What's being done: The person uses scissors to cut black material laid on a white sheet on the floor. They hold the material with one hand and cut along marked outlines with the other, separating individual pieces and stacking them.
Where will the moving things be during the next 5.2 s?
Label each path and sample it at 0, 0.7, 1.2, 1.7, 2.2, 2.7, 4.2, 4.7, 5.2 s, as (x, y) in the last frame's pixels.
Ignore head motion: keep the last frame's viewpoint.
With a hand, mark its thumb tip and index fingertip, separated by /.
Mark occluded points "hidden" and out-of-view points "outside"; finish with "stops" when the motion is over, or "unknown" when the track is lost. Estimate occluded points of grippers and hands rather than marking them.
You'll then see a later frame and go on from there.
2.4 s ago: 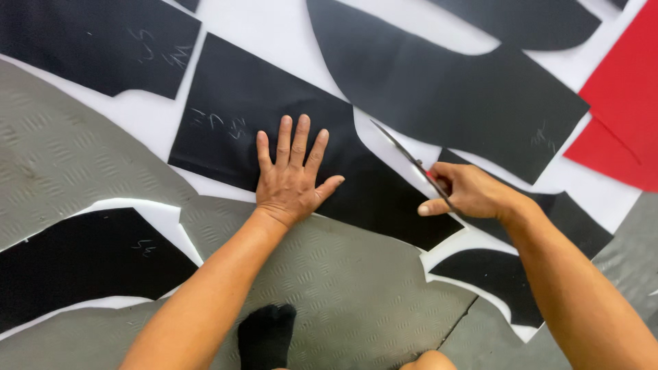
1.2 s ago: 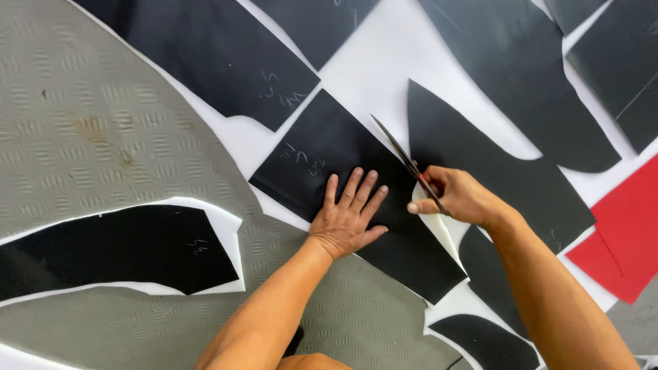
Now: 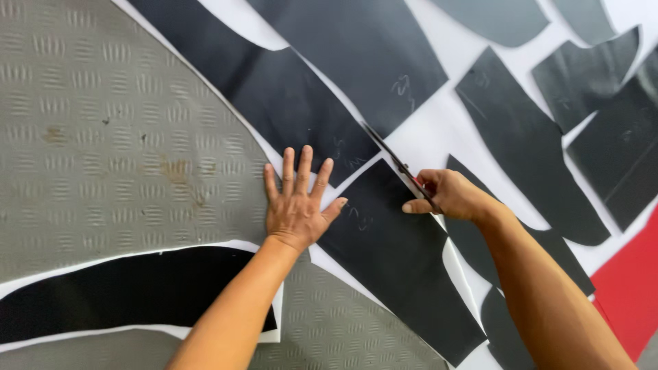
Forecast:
red-handled scissors: (403, 169) (375, 137) (354, 112) (279, 29) outside (348, 291) (269, 240) (295, 218) (326, 194)
long narrow black piece on white backing: (276, 95) (276, 95) (276, 95) (276, 95) (276, 95) (252, 83) (210, 85) stops
wide tapered black piece on white backing: (404, 257) (404, 257) (404, 257) (404, 257) (404, 257) (397, 253) (391, 256) (400, 257) (400, 257)
left hand: (344, 199)/(329, 156) (343, 206)/(330, 163) (344, 205)/(330, 165) (347, 200)/(332, 158) (344, 193)/(327, 146) (334, 199)/(319, 159) (260, 179)/(263, 149) stops
right hand: (404, 211)/(420, 200) (376, 175)/(391, 167) (352, 151)/(375, 141) (269, 62)/(298, 58) outside (314, 321)/(324, 313) (227, 241)/(237, 255) (258, 215)/(268, 233) (287, 191)/(296, 206)

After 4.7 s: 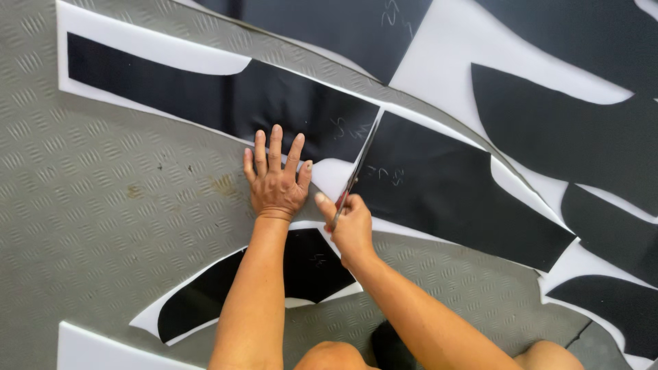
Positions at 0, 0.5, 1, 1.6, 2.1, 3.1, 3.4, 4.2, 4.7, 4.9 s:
red-handled scissors: (350, 185) (368, 155) (468, 267) (490, 306) (488, 301) hidden hidden hidden hidden hidden
left hand: (310, 162)/(301, 136) (310, 162)/(302, 136) (296, 160)/(293, 129) (337, 163)/(322, 143) (357, 156)/(332, 132) (377, 150)/(348, 135) (378, 150)/(348, 135) (377, 151)/(347, 133) (378, 151)/(355, 137) (378, 151)/(355, 137)
right hand: (318, 194)/(332, 205) (333, 166)/(346, 175) (448, 284)/(471, 276) (492, 326)/(499, 312) (521, 241)/(553, 209) (512, 217)/(529, 203) (511, 215)/(527, 201) (508, 215)/(524, 203) stops

